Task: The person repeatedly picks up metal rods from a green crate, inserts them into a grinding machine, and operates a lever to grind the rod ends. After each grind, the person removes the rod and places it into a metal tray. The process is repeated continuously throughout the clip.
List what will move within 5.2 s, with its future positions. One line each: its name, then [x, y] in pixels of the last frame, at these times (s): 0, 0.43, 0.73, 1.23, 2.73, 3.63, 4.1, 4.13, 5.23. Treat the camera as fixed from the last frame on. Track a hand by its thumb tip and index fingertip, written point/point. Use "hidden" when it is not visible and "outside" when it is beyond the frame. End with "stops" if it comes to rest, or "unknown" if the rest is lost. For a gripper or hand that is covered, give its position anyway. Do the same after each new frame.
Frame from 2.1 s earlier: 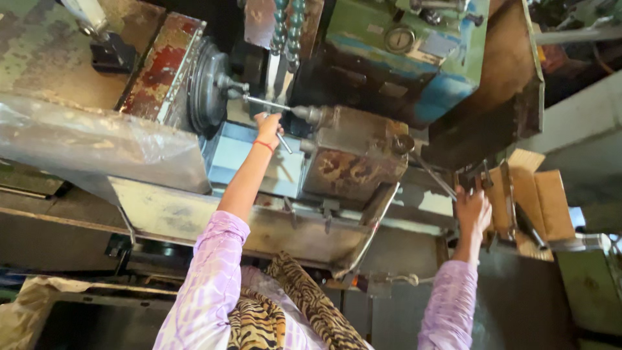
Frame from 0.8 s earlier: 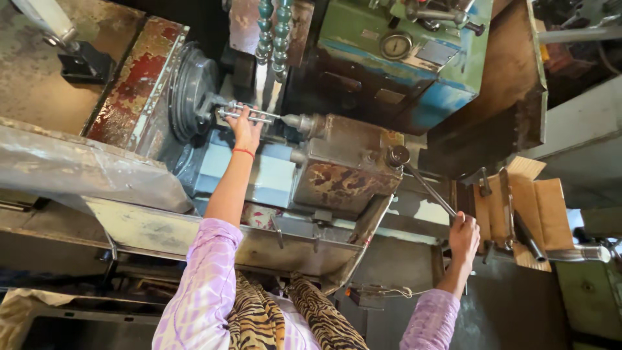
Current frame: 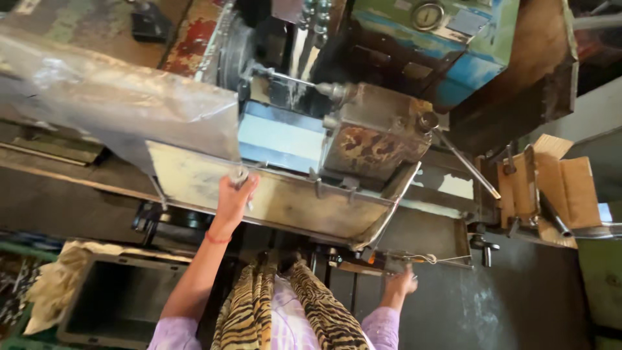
steel rod: [244, 191] [234, 221] [279, 219] [303, 240] [279, 242] [144, 289] [194, 301] stops
ring-shaped metal clamp with screw: [238, 176] [232, 208] [258, 216] [292, 225] [280, 238] [154, 279] [226, 215] [234, 214] [263, 249]
left hand: [254, 180]/[255, 184] [233, 202]/[241, 212] [254, 197]/[255, 196] [290, 219]/[294, 218] [298, 231]/[288, 244] [159, 257]/[163, 277] [202, 287]/[204, 285] [202, 292]/[206, 290] [108, 348]/outside
right hand: [419, 252]/[416, 264] [349, 167]/[361, 178] [313, 211]/[311, 208] [309, 229]/[309, 236] [311, 224]/[305, 235] [181, 266]/[183, 257] [253, 218]/[253, 213] [262, 218]/[262, 213] [283, 256]/[284, 250]

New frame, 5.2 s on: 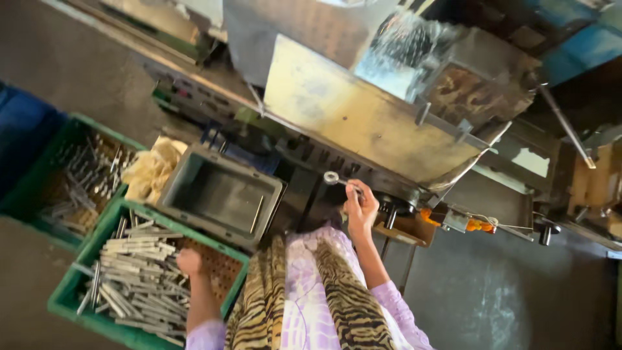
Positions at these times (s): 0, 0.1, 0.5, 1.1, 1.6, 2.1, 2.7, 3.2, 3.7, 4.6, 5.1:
long steel lever: [567, 126] [567, 126] [567, 126] [567, 126] [567, 126] [567, 126] [567, 126] [567, 126] [567, 126] [550, 130] [539, 139]
steel rod: hidden hidden hidden hidden hidden hidden hidden hidden hidden [386, 24] [376, 38]
steel rod: hidden [176, 254] [262, 172] [366, 177] [356, 188] [361, 202] [381, 197] [374, 194] [354, 195] [389, 62] [384, 53]
ring-shaped metal clamp with screw: [332, 178] [336, 179] [343, 174] [370, 172] [374, 167] [382, 179] [390, 192] [390, 181] [360, 189] [376, 38] [373, 37]
left hand: [178, 237]/[185, 249] [177, 237]/[186, 243] [267, 175]/[267, 172] [375, 174]/[372, 161] [387, 176]/[381, 175] [396, 187]/[378, 192] [405, 204]/[386, 203] [395, 192]/[382, 195] [375, 199]/[365, 206] [396, 31]/[384, 28] [385, 29]/[373, 19]
right hand: [350, 188]/[350, 184] [352, 189]/[353, 185] [359, 185]/[360, 180] [395, 188]/[389, 181] [396, 186]/[398, 189] [394, 201]/[410, 203] [403, 216]/[411, 209] [402, 229]/[415, 230] [383, 222]/[391, 230] [570, 138]/[584, 151] [565, 165]/[554, 176]

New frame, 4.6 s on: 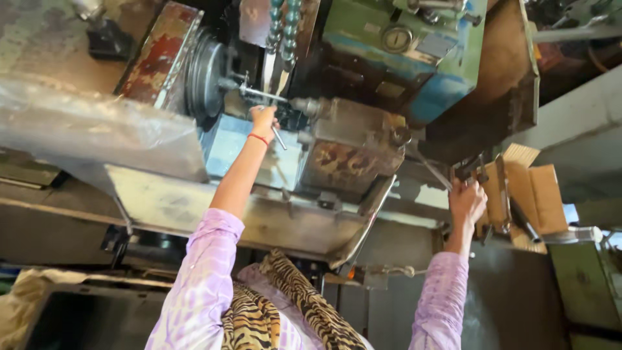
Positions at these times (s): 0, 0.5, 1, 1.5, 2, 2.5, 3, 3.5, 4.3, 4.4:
steel rod: [266, 95] [263, 106] [272, 113] [257, 105] [255, 104] [255, 103] [254, 94] [202, 195] [122, 311] [121, 319]
steel rod: [275, 133] [270, 124] [278, 110] [265, 101] [265, 99] [265, 98] [269, 96] [269, 96] hidden hidden
ring-shaped metal clamp with screw: [259, 111] [257, 108] [261, 98] [242, 95] [241, 94] [239, 93] [239, 92] [240, 91] hidden hidden
ring-shaped metal clamp with screw: [244, 87] [242, 95] [250, 97] [232, 99] [230, 99] [228, 99] [227, 75] [201, 193] [122, 309] [122, 315]
left hand: [277, 100]/[265, 99] [268, 98]/[255, 90] [276, 96]/[261, 91] [262, 91]/[243, 87] [259, 90]/[240, 85] [255, 85]/[237, 84] [246, 65]/[239, 71] [223, 186]/[218, 203] [137, 280]/[144, 300] [143, 288]/[142, 308]
right hand: [455, 172]/[470, 180] [461, 193]/[458, 202] [469, 187]/[465, 198] [470, 187]/[467, 199] [465, 197]/[462, 208] [462, 205]/[462, 216] [436, 259]/[430, 259] [393, 274]/[385, 277] [159, 277]/[162, 288] [158, 280]/[162, 292]

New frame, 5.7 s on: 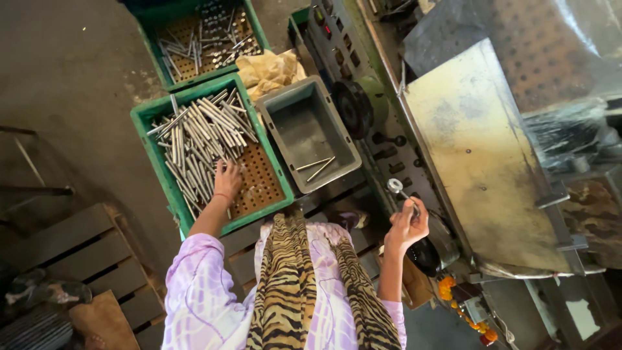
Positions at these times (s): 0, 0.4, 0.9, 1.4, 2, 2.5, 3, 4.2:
steel rod: hidden hidden [228, 205] [320, 179] [365, 172] [359, 202] [368, 184] [371, 209]
ring-shaped metal clamp with screw: [395, 186] [386, 193] [373, 192] [363, 174] [379, 167] [359, 200] [380, 177] [395, 195]
left hand: [241, 174]/[240, 165] [220, 197]/[222, 191] [234, 198]/[243, 191] [320, 183]/[323, 177] [369, 171]/[380, 155] [361, 212]/[370, 198] [391, 193]/[386, 187] [410, 210]/[403, 206]
right hand: [410, 201]/[410, 199] [398, 208]/[400, 205] [384, 207]/[386, 202] [377, 189]/[379, 184] [396, 188]/[395, 181] [382, 200]/[367, 207] [393, 203]/[399, 202] [403, 233]/[405, 248]

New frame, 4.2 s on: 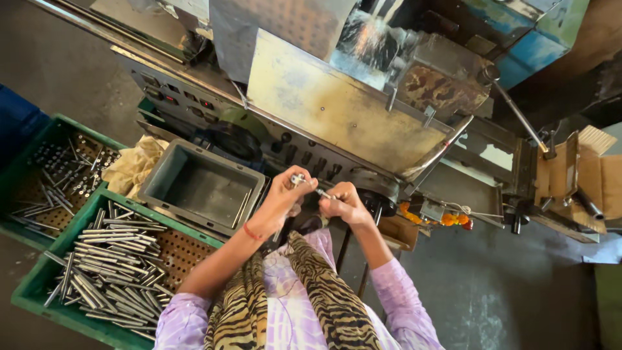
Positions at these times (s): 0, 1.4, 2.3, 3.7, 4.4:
long steel lever: [521, 117] [521, 117] [501, 133] [503, 128] [507, 123]
steel rod: [288, 204] [282, 154] [356, 65] [359, 56] [368, 47]
ring-shaped metal clamp with screw: [297, 180] [287, 126] [343, 46] [348, 45] [352, 34]
left hand: [314, 182]/[308, 183] [298, 127]/[293, 125] [361, 33]/[357, 34] [356, 32]/[348, 29] [367, 33]/[353, 28]
right hand: [326, 202]/[339, 212] [393, 159]/[408, 171] [530, 150]/[523, 163] [528, 156]/[522, 171] [537, 151]/[528, 166]

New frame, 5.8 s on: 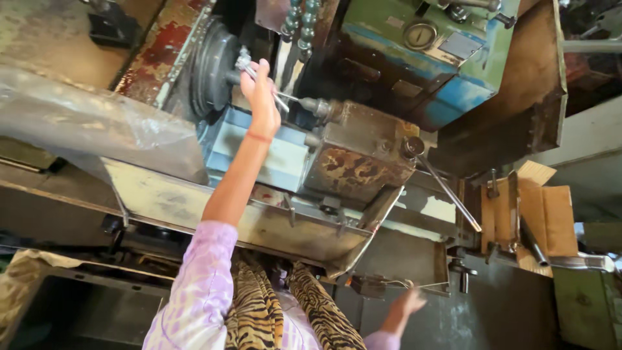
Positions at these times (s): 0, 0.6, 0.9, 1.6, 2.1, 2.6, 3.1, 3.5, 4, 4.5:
steel rod: [267, 90] [179, 232] [149, 264] [96, 318] [156, 320] [140, 315] [140, 315] [140, 315] hidden hidden
steel rod: hidden hidden hidden hidden hidden hidden outside outside [169, 324] [171, 331]
ring-shaped metal clamp with screw: [244, 62] [180, 229] [152, 262] [104, 310] [134, 248] [205, 284] [222, 284] [197, 293] [166, 291] [184, 314]
left hand: [264, 62]/[259, 70] [194, 222]/[174, 231] [168, 245]/[163, 268] [109, 286]/[114, 309] [171, 287]/[170, 289] outside outside outside [170, 301]/[169, 280] [190, 339]/[179, 327]
right hand: [430, 276]/[415, 277] [353, 269]/[351, 262] [203, 259]/[200, 267] [136, 280]/[130, 281] [174, 249]/[176, 245] [231, 283]/[232, 275] [247, 285]/[246, 279] [221, 295]/[223, 287] [195, 295]/[193, 286] [223, 281]/[216, 299]

